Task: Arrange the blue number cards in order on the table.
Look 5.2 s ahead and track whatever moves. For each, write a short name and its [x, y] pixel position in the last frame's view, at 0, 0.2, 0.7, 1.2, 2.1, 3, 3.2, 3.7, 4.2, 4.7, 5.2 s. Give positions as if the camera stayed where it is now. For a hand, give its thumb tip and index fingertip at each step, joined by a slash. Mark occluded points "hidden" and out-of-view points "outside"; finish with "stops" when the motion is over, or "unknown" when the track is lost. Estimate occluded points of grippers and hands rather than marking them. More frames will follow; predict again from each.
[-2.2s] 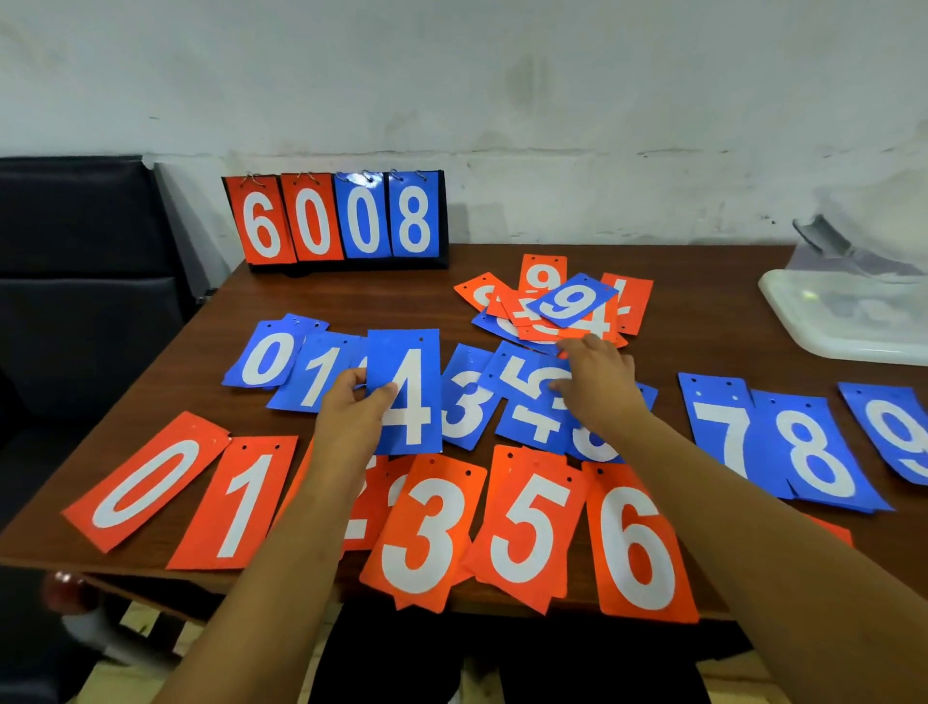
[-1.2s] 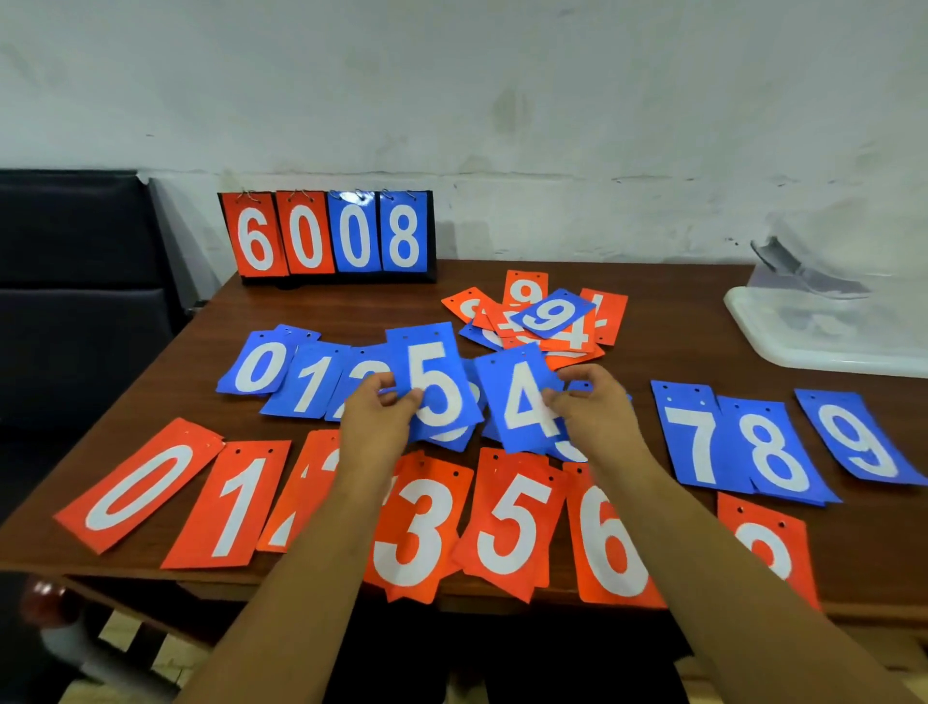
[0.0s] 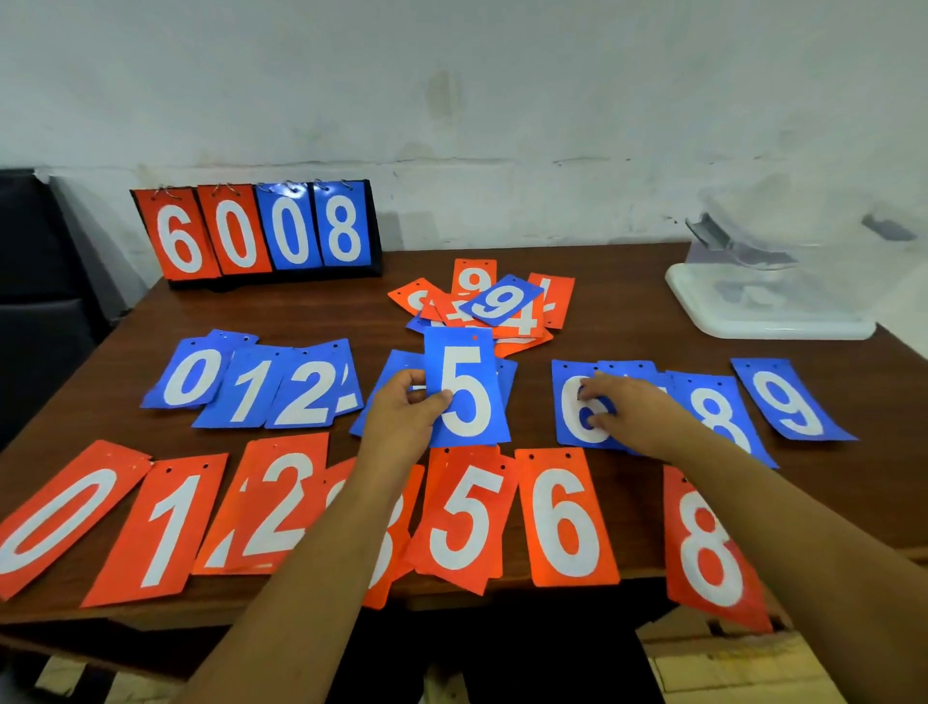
blue 5 card: [465, 386] [491, 385] [552, 403] [537, 410] stops
blue 9 card: [499, 300] [499, 300] [499, 300] [499, 300] [497, 298] [443, 289] [456, 292] [466, 296] [448, 304] [461, 394] [458, 498]
red 1 card: [551, 299] [551, 299] [551, 299] [551, 299] [551, 299] [551, 299] [551, 299] [568, 278] [522, 308] [523, 408] [504, 470]
red 4 card: [522, 319] [522, 319] [522, 319] [522, 319] [522, 319] [522, 319] [522, 319] [544, 301] [534, 310] [523, 320] [523, 320]
left hand: [452, 384]/[431, 373] [479, 384]/[462, 376] [473, 399]/[476, 367] [437, 388]/[442, 365] [414, 318]/[410, 314] [440, 294]/[440, 292] [451, 295]/[450, 291] [463, 295]/[459, 292] [446, 311]/[452, 303] [484, 427]/[448, 409] [496, 511]/[488, 481]
right hand: [595, 415]/[581, 392] [596, 399]/[588, 381] [567, 386]/[585, 376] [556, 392]/[576, 371] [486, 327]/[499, 303] [491, 295]/[495, 284] [543, 312]/[590, 306] [571, 287]/[579, 294] [547, 274]/[541, 267] [577, 414]/[581, 407] [551, 474]/[539, 477]

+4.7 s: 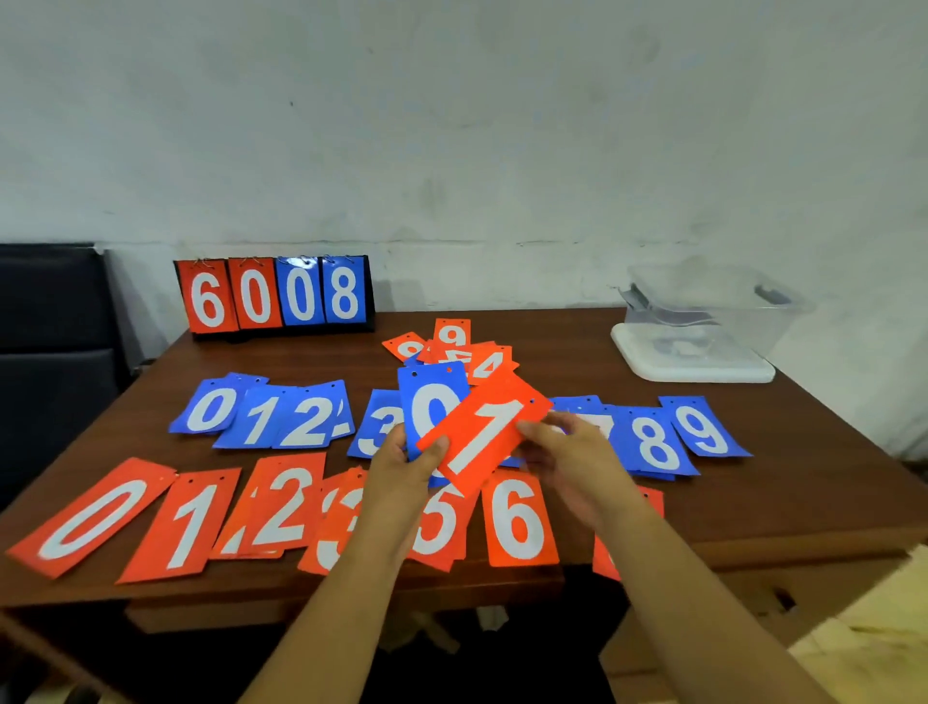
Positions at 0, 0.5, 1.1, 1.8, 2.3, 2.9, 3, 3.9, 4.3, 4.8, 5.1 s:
blue 9 card: [434, 411] [428, 487] [327, 509] [320, 505] [489, 452] [696, 418] [705, 420] stops
red 1 card: [484, 428] [469, 477] [200, 497] [184, 511] stops
red 4 card: [492, 363] [492, 363] [492, 363] [492, 363] [492, 363] [492, 363] [492, 363] [492, 363] [492, 366] [502, 334] [448, 339]
left hand: [449, 432]/[424, 424] [456, 492]/[452, 474] [146, 529]/[131, 504] [264, 466]/[270, 474] [475, 435]/[462, 444] [632, 460]/[633, 439] [636, 465]/[633, 446] [476, 377]/[475, 372] [435, 365]/[428, 359] [443, 327]/[441, 336] [442, 340]/[433, 334]
right hand: [517, 420]/[524, 420] [499, 466]/[490, 470] [335, 480]/[348, 491] [322, 474]/[340, 480] [518, 439]/[517, 444] [718, 410]/[718, 409] [730, 412]/[725, 412] [556, 378]/[563, 371] [492, 362]/[523, 363] [520, 326]/[518, 332] [488, 328]/[488, 345]

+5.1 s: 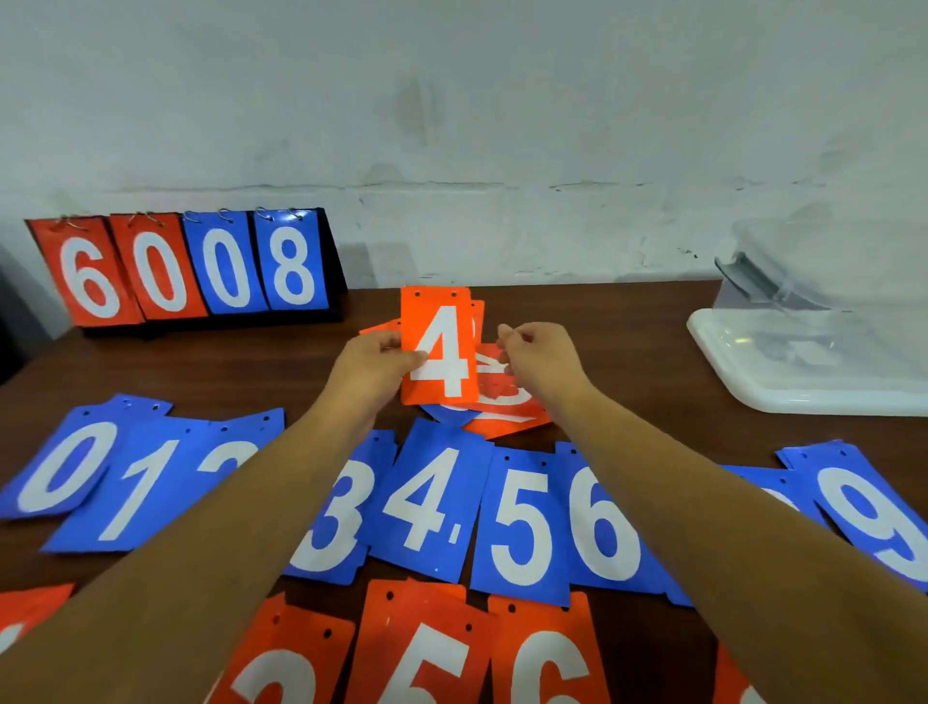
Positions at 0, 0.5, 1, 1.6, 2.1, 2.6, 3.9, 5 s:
red 4 card: [438, 345] [377, 361] [320, 359] [281, 459] [149, 591] [147, 668] [405, 667] hidden
red 4 card: [492, 363] [479, 358] [426, 297] [340, 531] [227, 633] [243, 665] [462, 674] [415, 685]
red 5 cards: [418, 650] [418, 650] [418, 650] [418, 650] [418, 650] outside outside outside
red 6 card: [548, 656] [548, 656] [548, 656] [548, 656] [548, 656] [575, 665] [656, 701] [656, 701]
red 8 card: [734, 679] [734, 679] [734, 679] [734, 679] [734, 679] [734, 679] outside outside
left hand: [429, 349]/[417, 335] [365, 362]/[359, 354] [306, 357]/[307, 347] [290, 538]/[297, 500] [143, 673]/[174, 637] outside/[183, 687] outside/[409, 685] outside/[281, 692]
right hand: [502, 327]/[502, 351] [522, 356]/[534, 328] [480, 263]/[476, 261] [371, 437]/[410, 415] outside/[329, 666] outside outside/[783, 679] [433, 689]/[470, 644]

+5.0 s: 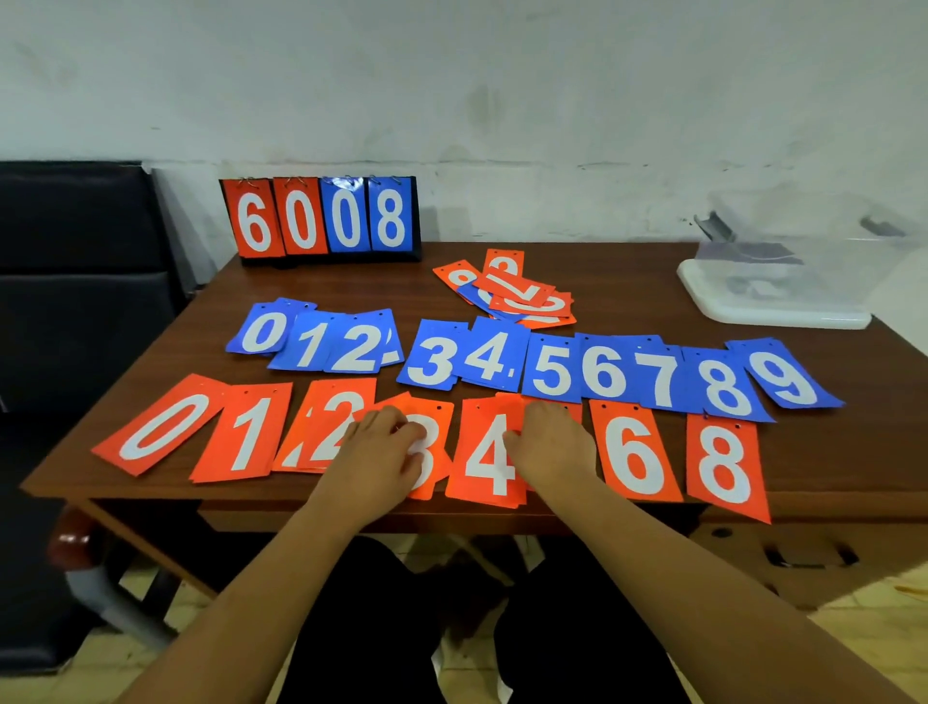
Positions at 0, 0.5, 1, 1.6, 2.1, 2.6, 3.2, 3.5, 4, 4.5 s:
red 9 card: [539, 303] [539, 303] [525, 301] [536, 283] [480, 295] [462, 303] [498, 311] [486, 324] [570, 421] [674, 409]
red 7 card: [513, 289] [513, 289] [513, 289] [513, 289] [526, 291] [514, 291] [514, 387] [519, 362] [559, 390] [525, 375]
left hand: [421, 448]/[425, 425] [457, 336]/[457, 325] [494, 304]/[491, 287] [517, 257]/[512, 268] [463, 300]/[461, 297] [446, 305]/[442, 300] [479, 335]/[481, 316] [477, 347]/[462, 328] [512, 395]/[513, 374] [500, 388]/[500, 387]
right hand: [508, 426]/[526, 413] [530, 330]/[548, 313] [533, 313]/[539, 300] [574, 271]/[568, 273] [536, 284]/[546, 267] [530, 290]/[535, 263] [517, 355]/[521, 323] [558, 332]/[564, 334] [579, 389]/[582, 389] [659, 403]/[659, 404]

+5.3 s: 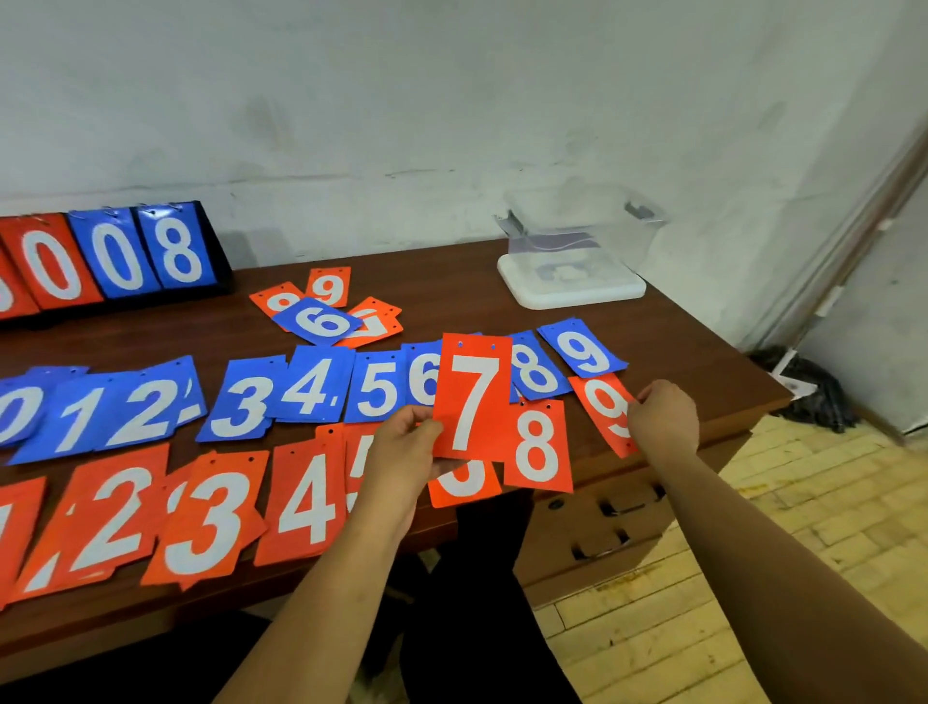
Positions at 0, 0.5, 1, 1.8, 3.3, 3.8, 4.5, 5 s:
red 6 card: [463, 476] [463, 476] [451, 443] [447, 458] stops
red 7 card: [473, 398] [501, 400] [515, 441] [507, 451] [531, 472] stops
blue 6 card: [318, 321] [318, 321] [318, 321] [318, 321] [305, 302] [273, 295] [308, 370] [432, 372]
red 7 card: [371, 327] [371, 327] [371, 327] [371, 327] [369, 329] [375, 273] [326, 294] [288, 358]
left hand: [438, 413]/[443, 410] [470, 412]/[470, 411] [477, 464]/[468, 426] [465, 469]/[454, 434] [274, 293]/[259, 274] [259, 247]/[264, 260] [306, 312]/[297, 320] [255, 341]/[250, 328]
right hand: [626, 407]/[643, 402] [547, 356]/[542, 369] [529, 406]/[531, 407] [506, 424]/[528, 409] [389, 308]/[399, 307] [400, 236]/[394, 226] [333, 292]/[341, 322] [441, 342]/[452, 328]

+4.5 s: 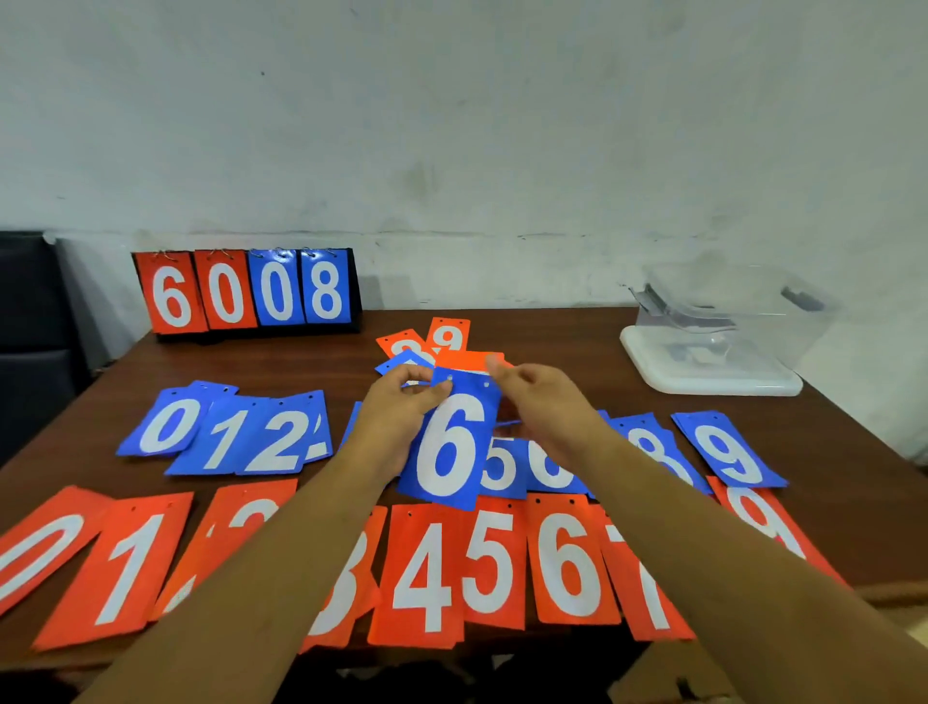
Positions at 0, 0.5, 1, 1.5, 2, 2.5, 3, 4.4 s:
blue 6 card: [450, 440] [557, 452] [548, 461] stops
red 7 card: [473, 361] [418, 415] [477, 432] [625, 533] [651, 584] stops
blue 5 card: [407, 364] [407, 364] [407, 364] [407, 364] [407, 364] [430, 371] [416, 367] [498, 460]
red 9 card: [484, 379] [484, 379] [484, 379] [484, 379] [484, 379] [484, 378] [478, 377] [574, 416]
left hand: [453, 378]/[440, 383] [394, 395]/[390, 381] [459, 418]/[438, 392] [549, 477]/[549, 467] [472, 428]/[474, 420] [402, 374]/[393, 365] [399, 372]/[382, 351] [521, 374]/[521, 385]
right hand: [485, 363]/[484, 392] [569, 419]/[581, 405] [505, 379]/[505, 391] [630, 476]/[636, 474] [629, 496]/[639, 468] [503, 389]/[517, 378] [490, 376]/[516, 360] [589, 369]/[587, 361]

